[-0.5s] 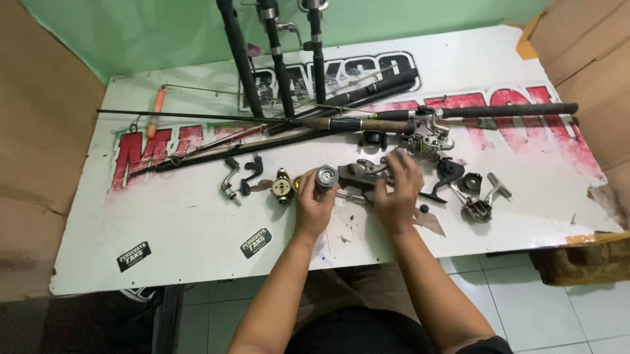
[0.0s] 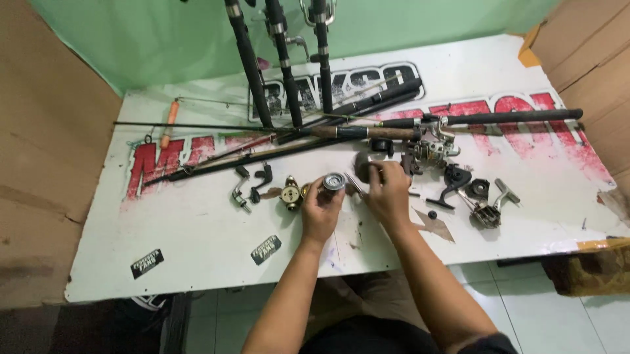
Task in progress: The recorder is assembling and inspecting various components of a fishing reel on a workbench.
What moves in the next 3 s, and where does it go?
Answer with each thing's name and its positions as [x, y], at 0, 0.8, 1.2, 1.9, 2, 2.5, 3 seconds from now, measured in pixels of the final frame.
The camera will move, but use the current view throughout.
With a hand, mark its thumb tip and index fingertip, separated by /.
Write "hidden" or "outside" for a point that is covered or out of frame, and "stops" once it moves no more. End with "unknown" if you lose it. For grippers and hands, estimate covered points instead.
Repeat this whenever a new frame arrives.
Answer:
silver reel spool: [333, 184] [309, 169] [295, 160] [311, 174] [312, 176] [320, 182] [323, 180]
gray-brown cloth: [365, 166] [324, 191] [373, 205] [358, 204] [367, 203] hidden hidden
left hand: [348, 192]/[334, 179] [347, 198]/[343, 188] [312, 163]/[290, 153] [321, 182]/[312, 163] [324, 185]/[313, 163] [322, 194]/[318, 168] [334, 196]/[313, 157]
right hand: [370, 167]/[369, 165] [338, 203]/[326, 197] [384, 191]/[376, 181] [356, 199]/[354, 189] [360, 188]/[361, 174] [378, 160]/[376, 140] [374, 162]/[379, 148]

